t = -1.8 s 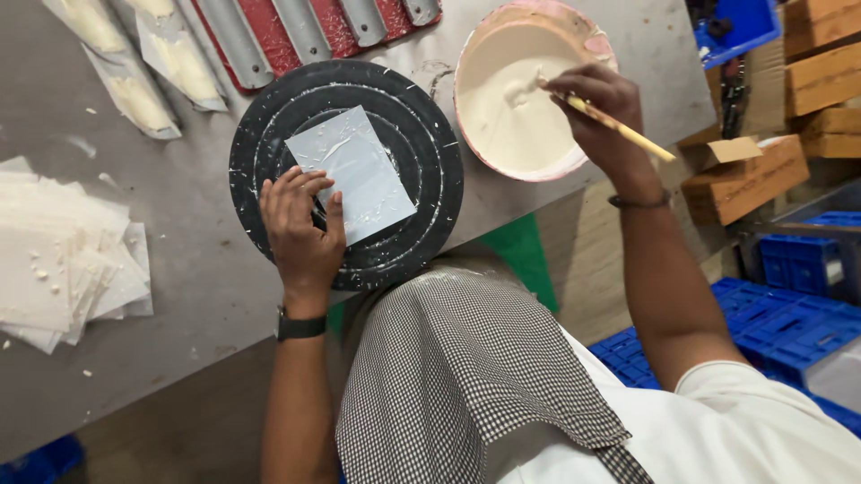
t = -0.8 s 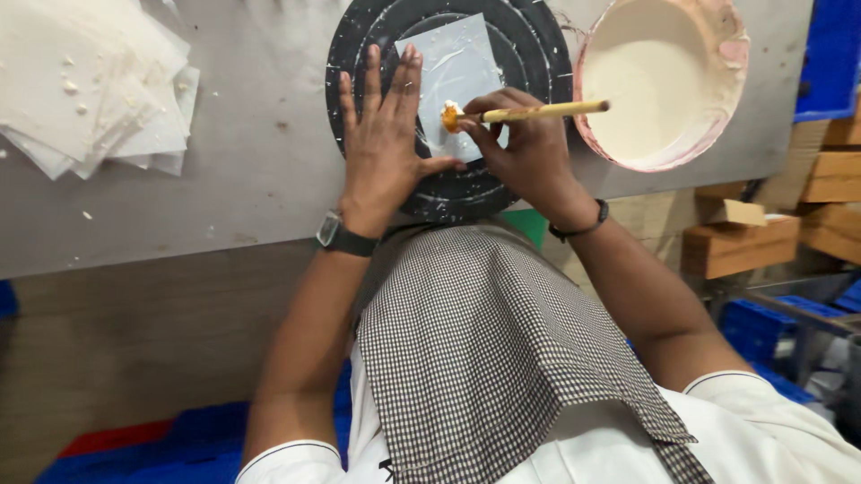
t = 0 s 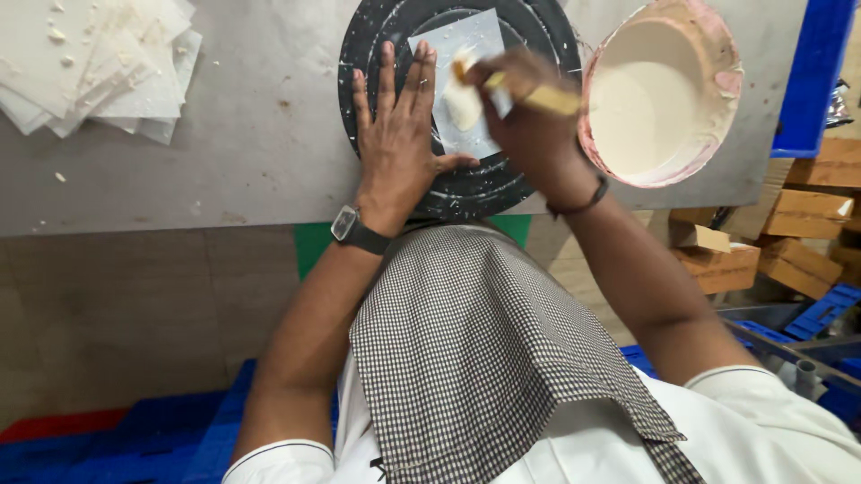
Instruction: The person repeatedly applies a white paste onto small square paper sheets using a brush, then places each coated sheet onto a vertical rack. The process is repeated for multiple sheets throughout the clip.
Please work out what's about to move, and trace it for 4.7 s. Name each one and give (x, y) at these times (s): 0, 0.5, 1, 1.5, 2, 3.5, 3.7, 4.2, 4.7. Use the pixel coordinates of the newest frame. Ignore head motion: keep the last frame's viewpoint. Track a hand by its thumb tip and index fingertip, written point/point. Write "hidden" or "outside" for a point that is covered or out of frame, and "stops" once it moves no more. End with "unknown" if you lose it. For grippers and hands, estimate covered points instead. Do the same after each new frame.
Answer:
wooden-handled brush: (525, 89) (716, 81) (699, 173) (679, 98) (567, 76) (673, 133) (638, 127) (716, 179) (727, 132)
square translucent paper sheet: (464, 89) (458, 91) (445, 93) (458, 93) (472, 94) (428, 96) (426, 97) (425, 96) (437, 94)
round black turntable: (460, 91) (453, 88) (454, 83) (457, 95) (457, 95) (443, 93) (440, 94) (461, 92) (461, 92)
left hand: (475, 165)/(423, 48) (471, 182)/(407, 56) (450, 188)/(393, 55) (454, 157)/(403, 51) (471, 156)/(418, 47) (424, 114)/(383, 25) (421, 121)/(382, 48) (416, 112)/(382, 50) (437, 128)/(379, 49)
right hand: (477, 78)/(480, 71) (650, 86)/(653, 81) (666, 133)/(671, 122) (598, 84)/(597, 78) (488, 61)/(495, 65) (630, 115)/(638, 114) (609, 132)/(618, 125) (673, 139)/(679, 126) (693, 119)/(686, 117)

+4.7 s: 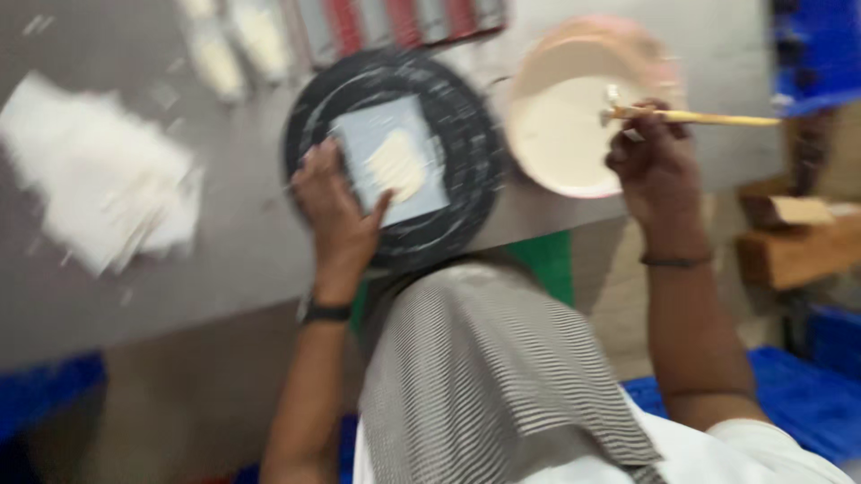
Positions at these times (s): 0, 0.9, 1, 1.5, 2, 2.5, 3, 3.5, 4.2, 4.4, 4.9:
wooden-handled brush: (689, 117) (446, 151) (461, 116) (479, 124) (494, 136) (663, 98) (671, 156) (575, 124) (484, 105) (487, 111) (504, 130)
square translucent paper sheet: (390, 161) (411, 152) (418, 151) (413, 152) (410, 154) (398, 162) (395, 158) (404, 154) (421, 152) (417, 153) (406, 158)
left hand: (397, 190)/(332, 141) (440, 208)/(365, 131) (440, 208)/(364, 133) (433, 213)/(358, 138) (432, 213)/(352, 139) (407, 227)/(329, 155) (398, 187)/(334, 128) (422, 222)/(350, 128) (439, 212)/(359, 125) (435, 221)/(355, 129) (423, 220)/(345, 126)
right hand: (648, 114)/(641, 113) (417, 139)/(416, 137) (422, 137)/(422, 135) (439, 150)/(436, 154) (451, 153)/(447, 150) (594, 115)/(599, 110) (622, 131)/(625, 119) (497, 133)/(499, 123) (420, 113)/(426, 117) (434, 116)/(441, 123) (447, 124)/(449, 130)

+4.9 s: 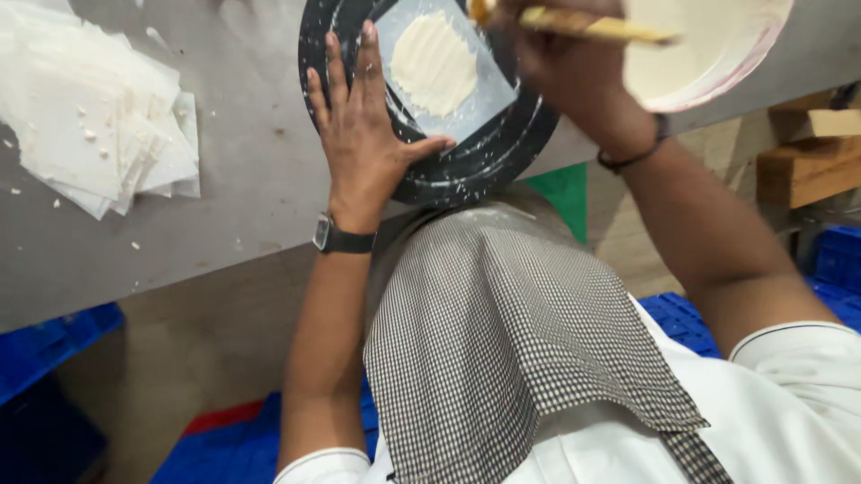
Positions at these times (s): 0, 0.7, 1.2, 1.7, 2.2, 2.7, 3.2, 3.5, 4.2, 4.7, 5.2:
wooden-handled brush: (572, 23) (650, 40) outside outside (532, 15) (522, 33) (593, 27) (621, 50) (477, 74) (506, 90) (610, 20)
square translucent paper sheet: (439, 67) (440, 70) (431, 72) (431, 71) (463, 66) (461, 74) (454, 77) (446, 71) stops
left hand: (457, 145)/(364, 25) (458, 149)/(376, 5) (451, 161)/(363, 23) (447, 167)/(371, 24) (475, 148)/(381, 32) (472, 151)/(380, 33) (460, 151)/(379, 35) (452, 187)/(369, 78) (461, 131)/(379, 26) (457, 132)/(378, 25) (450, 152)/(366, 37)
right hand: (498, 18)/(500, 26) (555, 45)/(563, 34) outside outside (469, 19)/(481, 21) (481, 47)/(478, 52) (526, 44)/(538, 58) (522, 59)/(536, 49) (452, 55)/(465, 45) (492, 55)/(499, 55) (511, 27)/(525, 35)

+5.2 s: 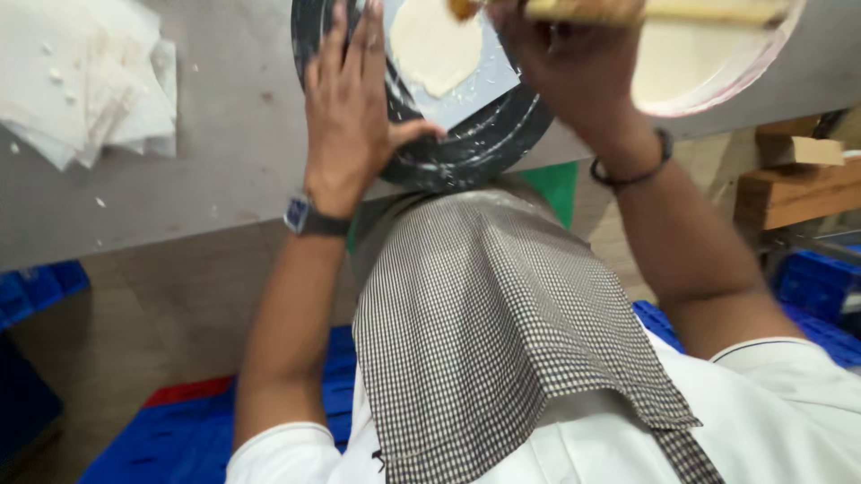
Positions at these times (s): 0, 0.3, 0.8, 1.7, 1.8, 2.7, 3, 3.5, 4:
wooden-handled brush: (619, 9) (628, 28) (493, 63) hidden hidden (814, 10) stops
square translucent paper sheet: (444, 48) (441, 44) (443, 55) (413, 56) (413, 56) (414, 33) (398, 54) (416, 95) (430, 100)
left hand: (443, 138)/(366, 5) (443, 122)/outside (447, 139)/(379, 5) (362, 6)/outside (366, 12)/outside (291, 7)/outside (374, 63)/(401, 20) (377, 79)/(441, 59) (387, 77)/(457, 48)
right hand: (517, 11)/(530, 22) (516, 39)/(527, 20) (448, 42)/(457, 34) outside outside (462, 108)/(464, 95) (416, 115)/(435, 102) (521, 54)/(520, 22) (520, 63)/(535, 16)

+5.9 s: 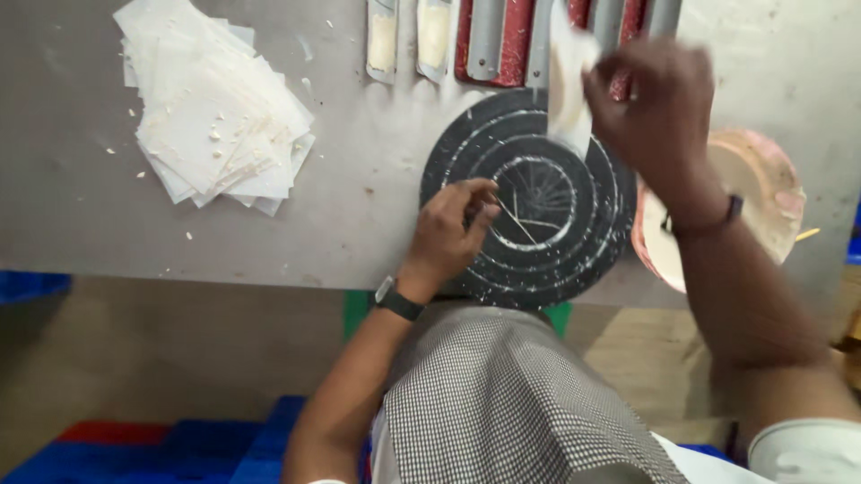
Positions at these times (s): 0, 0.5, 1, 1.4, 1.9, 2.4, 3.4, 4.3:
wooden-handled brush: (803, 235) (803, 235) (803, 235) (803, 235) (803, 235) (803, 235) (803, 235) (828, 247)
square translucent paper sheet: hidden hidden hidden hidden (167, 100) (197, 100) (500, 199) (484, 197)
left hand: (499, 205)/(492, 185) (528, 249)/(521, 221) (421, 195)/(416, 191) (256, 154)/(230, 131) (117, 72)/(92, 57) (171, 89)/(109, 57) (424, 166)/(410, 140) (465, 181)/(454, 163)

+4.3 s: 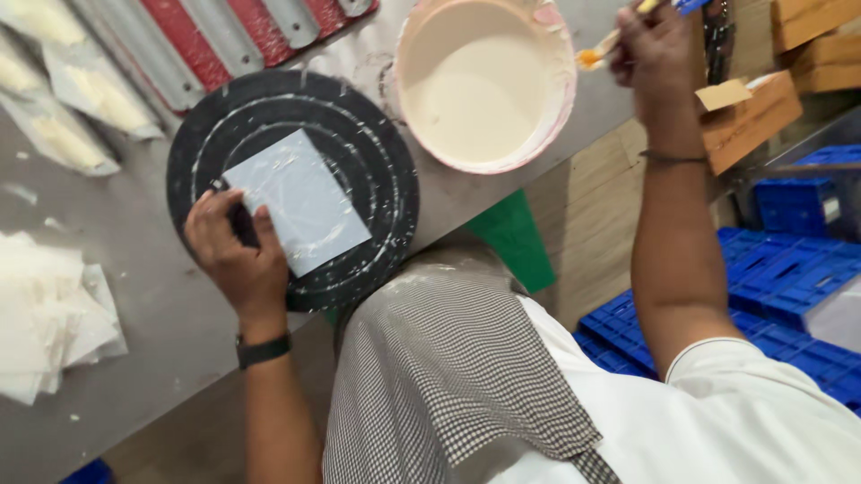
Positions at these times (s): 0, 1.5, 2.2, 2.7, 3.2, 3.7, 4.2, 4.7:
wooden-handled brush: (630, 23) (360, 178) (365, 156) (388, 155) (562, 36) (520, 89) (586, 48) (346, 142)
square translucent paper sheet: (296, 203) (327, 178) (338, 174) (334, 173) (323, 185) (304, 176) (302, 177) (320, 161)
round black turntable: (293, 191) (293, 191) (293, 191) (293, 191) (298, 191) (297, 185) (298, 186) (317, 174)
left hand: (263, 204)/(239, 196) (363, 228)/(267, 174) (369, 230)/(272, 172) (365, 230)/(267, 172) (368, 245)/(266, 195) (309, 200)/(225, 163) (312, 207)/(236, 180) (358, 217)/(247, 151)
right hand: (619, 10)/(622, 23) (327, 196)/(325, 185) (332, 167)/(329, 163) (351, 181)/(347, 182) (489, 51)/(494, 44) (490, 92)/(488, 85) (557, 41)/(547, 34) (314, 165)/(316, 155)

